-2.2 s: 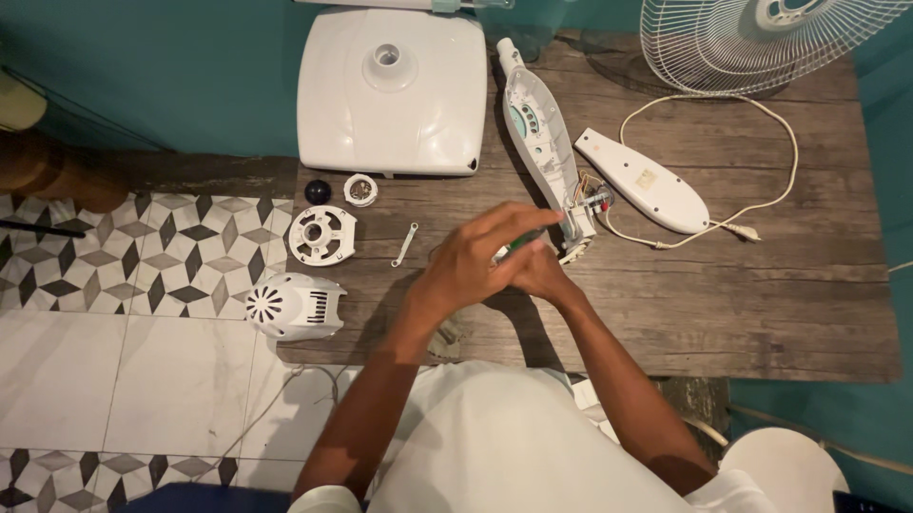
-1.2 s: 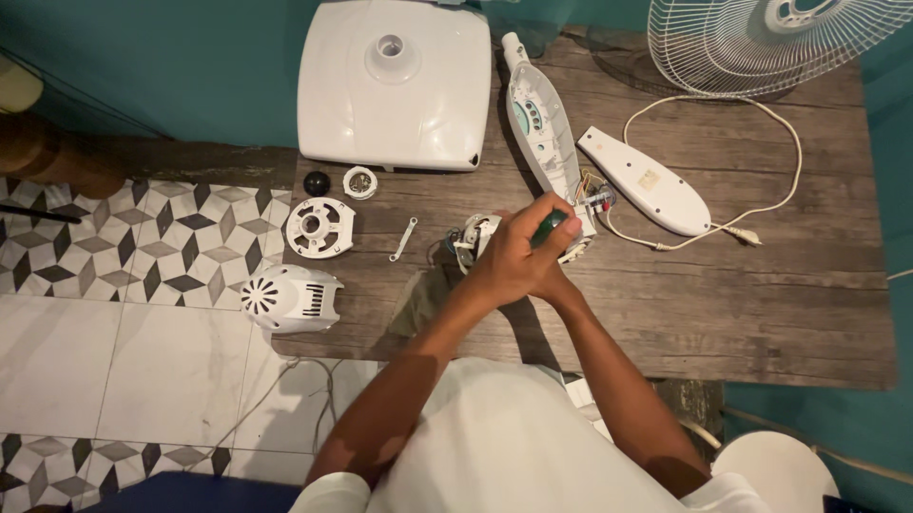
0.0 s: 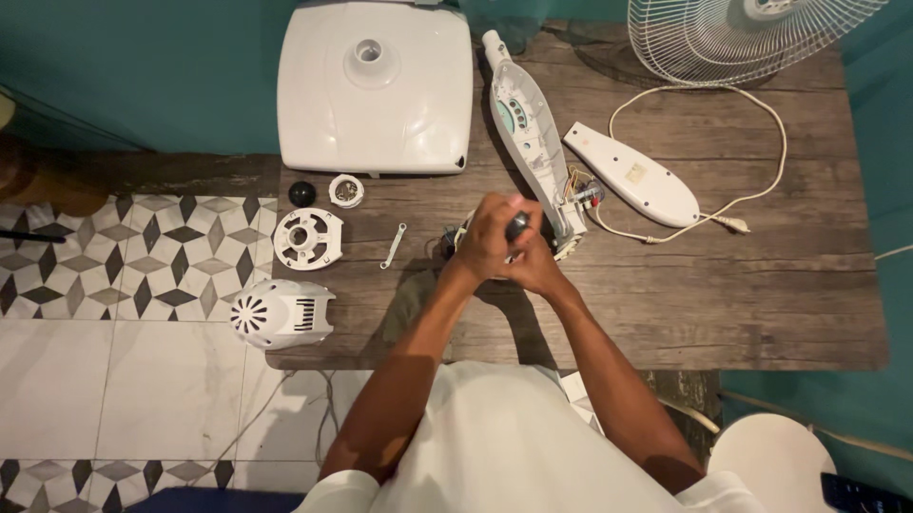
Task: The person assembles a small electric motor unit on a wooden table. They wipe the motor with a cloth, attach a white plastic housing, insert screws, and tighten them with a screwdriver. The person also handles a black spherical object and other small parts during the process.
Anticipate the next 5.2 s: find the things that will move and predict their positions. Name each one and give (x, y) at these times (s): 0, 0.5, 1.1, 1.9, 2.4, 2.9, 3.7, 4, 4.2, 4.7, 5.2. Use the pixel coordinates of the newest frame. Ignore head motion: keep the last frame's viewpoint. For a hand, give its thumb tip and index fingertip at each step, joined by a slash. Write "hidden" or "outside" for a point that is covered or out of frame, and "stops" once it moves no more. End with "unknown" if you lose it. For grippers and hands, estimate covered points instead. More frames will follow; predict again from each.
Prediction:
green-handled screwdriver: (516, 227) (534, 215) (534, 209) (678, 281) (678, 281) (779, 262) (705, 158) (615, 198) (591, 207) (580, 220) (571, 222)
fan motor with white plastic gear housing: (482, 245) (484, 233) (496, 236) (498, 239) (499, 226) (502, 219) (492, 223) (497, 227) stops
left hand: (535, 231)/(531, 207) (572, 217)/(551, 215) (517, 252)/(518, 225) (496, 261)/(521, 210) (502, 250)/(508, 203) (510, 241)/(506, 194) (504, 237)/(494, 197) (506, 244)/(499, 204) stops
right hand: (488, 262)/(498, 237) (488, 248)/(496, 217) (492, 260)/(499, 238) (482, 268)/(494, 214) (714, 279)/(753, 274) (724, 273)/(741, 273) (658, 192)/(650, 165) (597, 208)/(583, 194) (577, 212)/(578, 200) stops

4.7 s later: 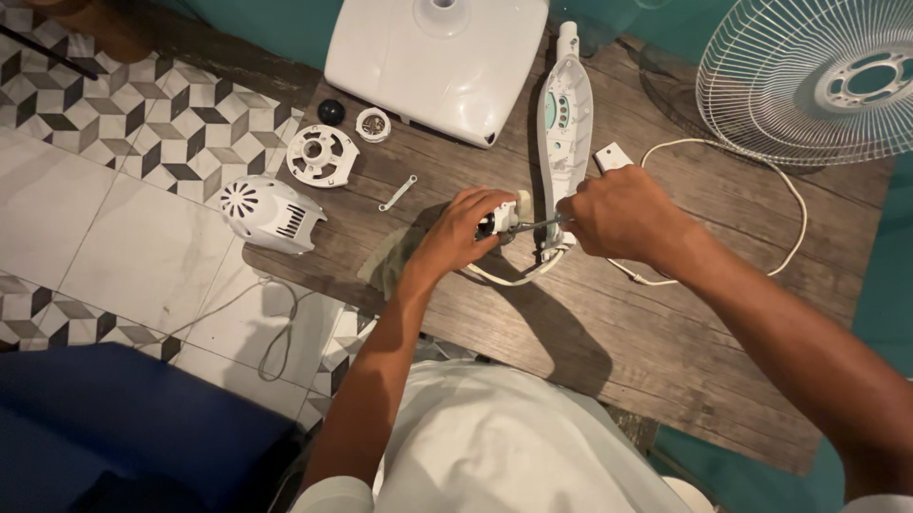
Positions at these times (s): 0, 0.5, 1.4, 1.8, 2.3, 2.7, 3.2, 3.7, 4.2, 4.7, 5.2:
green-handled screwdriver: (564, 219) (555, 218) (528, 226) (534, 224) (503, 215) (474, 208) (464, 209) (451, 194) (492, 194) (520, 234) (520, 228)
fan motor with white plastic gear housing: (501, 219) (499, 220) (500, 218) (496, 215) (508, 227) (503, 227) (496, 231) (486, 222) (494, 215) (507, 231) (512, 234)
left hand: (500, 239)/(513, 197) (500, 239)/(512, 196) (504, 240)/(510, 197) (502, 238)/(506, 194) (508, 249)/(520, 209) (498, 249)/(513, 211) (489, 251)/(507, 217) (486, 247)/(502, 204) (497, 242)/(506, 198) (502, 255)/(522, 215) (503, 258)/(519, 219)
right hand: (575, 225)/(587, 218) (570, 224)/(582, 217) (567, 217)/(563, 212) (555, 239)/(570, 223) (543, 239)/(546, 215) (561, 251)/(569, 244) (549, 265)/(560, 256) (532, 250)/(549, 250) (539, 237)/(549, 233) (542, 241)/(553, 244) (567, 247)/(565, 244)

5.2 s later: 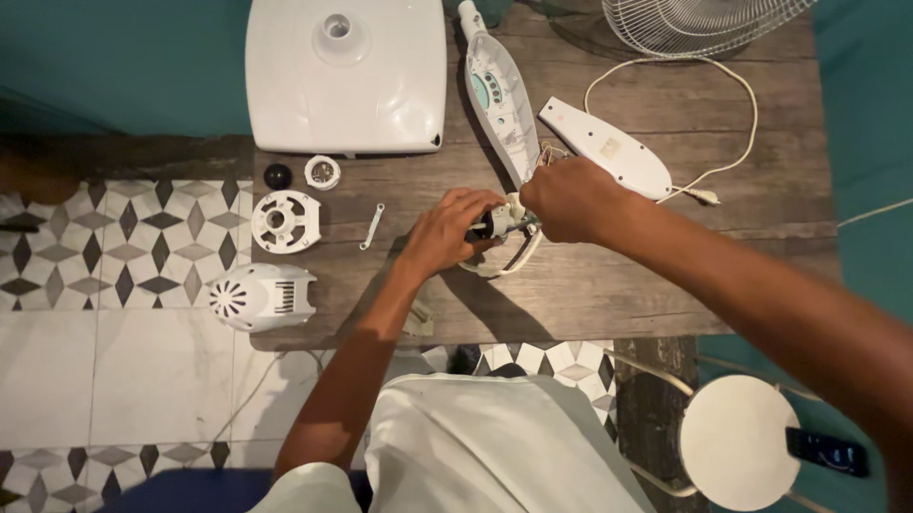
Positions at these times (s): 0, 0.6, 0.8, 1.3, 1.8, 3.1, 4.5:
green-handled screwdriver: (528, 219) hidden hidden hidden hidden (496, 245) (575, 277)
fan motor with white plastic gear housing: (499, 219) (455, 218) (450, 224) (449, 237) (454, 228) (480, 233) (443, 193)
left hand: (499, 245)/(501, 202) (460, 246)/(464, 200) (453, 250)/(460, 207) (450, 256)/(469, 218) (452, 247)/(466, 204) (479, 260)/(497, 224) (458, 223)/(441, 165)
right hand: (556, 212)/(553, 210) (493, 222)/(500, 230) (476, 237)/(481, 245) (454, 252)/(468, 258) (482, 253)/(485, 255) (514, 255)/(526, 256) (563, 268)/(568, 285)

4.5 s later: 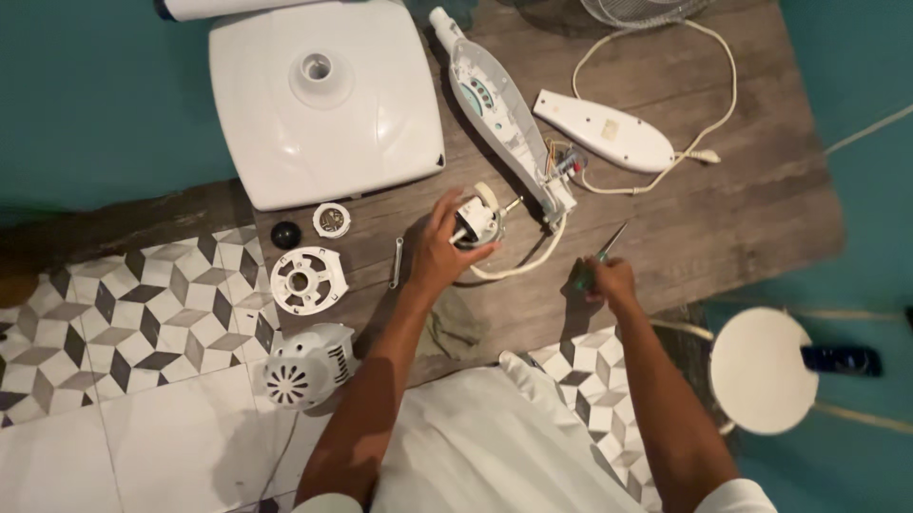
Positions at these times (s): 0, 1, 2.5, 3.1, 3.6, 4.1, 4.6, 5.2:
fan motor with white plastic gear housing: (476, 221) (534, 251) (536, 244) (525, 252) (518, 250) (511, 251) (504, 244) (509, 232)
left hand: (498, 248)/(469, 194) (542, 273)/(521, 232) (542, 268)/(516, 233) (531, 274)/(503, 255) (526, 277)/(486, 226) (453, 267)/(436, 231) (318, 217)/(320, 216) (313, 217)/(310, 215)
right hand: (586, 254)/(593, 267) (548, 276)/(537, 216) (552, 269)/(534, 210) (537, 281)/(525, 218) (528, 282)/(512, 211) (526, 278)/(504, 218) (517, 271)/(497, 213) (520, 261)/(502, 202)

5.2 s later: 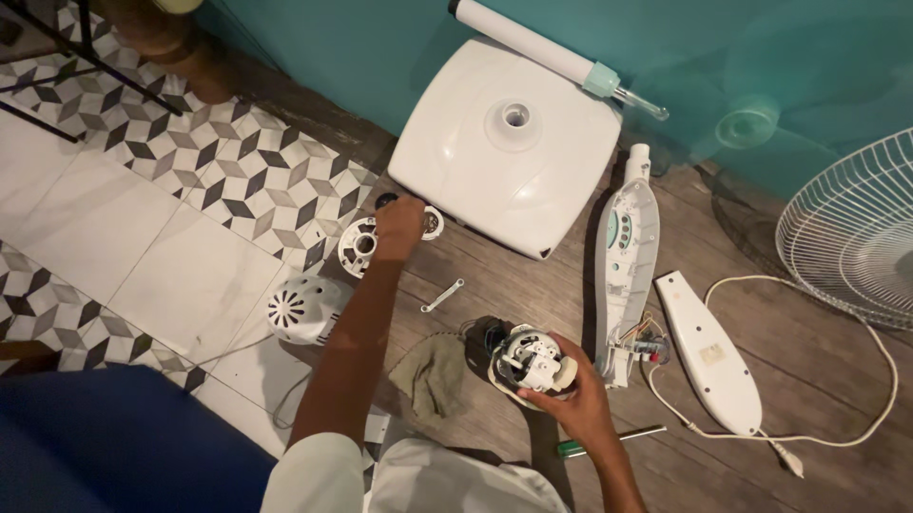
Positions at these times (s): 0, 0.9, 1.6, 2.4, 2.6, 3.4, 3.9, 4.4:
left hand: (416, 219)/(416, 215) (417, 215)/(417, 215) (426, 218)/(423, 215) (504, 357)/(508, 347) (504, 365)/(512, 356) (507, 366)/(505, 360) (507, 365)/(500, 358) (509, 360)/(508, 354)
right hand: (520, 394)/(550, 336) (530, 389)/(557, 336) (527, 389)/(554, 337) (521, 409)/(552, 349) (518, 413)/(547, 353) (513, 409)/(546, 348) stops

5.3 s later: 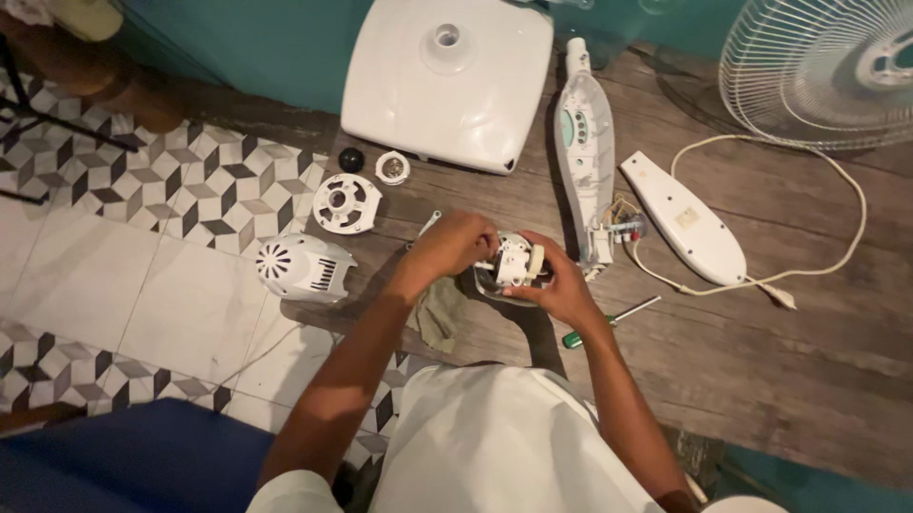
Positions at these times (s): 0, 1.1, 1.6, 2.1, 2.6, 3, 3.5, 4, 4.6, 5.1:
green-handled screwdriver: (611, 322) (622, 315) (683, 322) (582, 193) (481, 199) (492, 207) (501, 210) (509, 219) (512, 214) (508, 211)
fan motor with white plastic gear housing: (511, 264) (533, 254) (526, 259) (516, 263) (517, 255) stops
left hand: (490, 247)/(493, 246) (627, 328)/(623, 322) (668, 333)/(663, 318) (609, 220)/(613, 180) (488, 191)/(502, 188) (497, 204)/(509, 203) (508, 210)/(518, 208) (521, 214)/(525, 212) (527, 217)/(520, 192) (520, 209)/(518, 187)
right hand: (506, 294)/(521, 234) (524, 283)/(551, 228) (520, 286)/(542, 231) (509, 290)/(526, 235) (515, 286)/(525, 226) stops

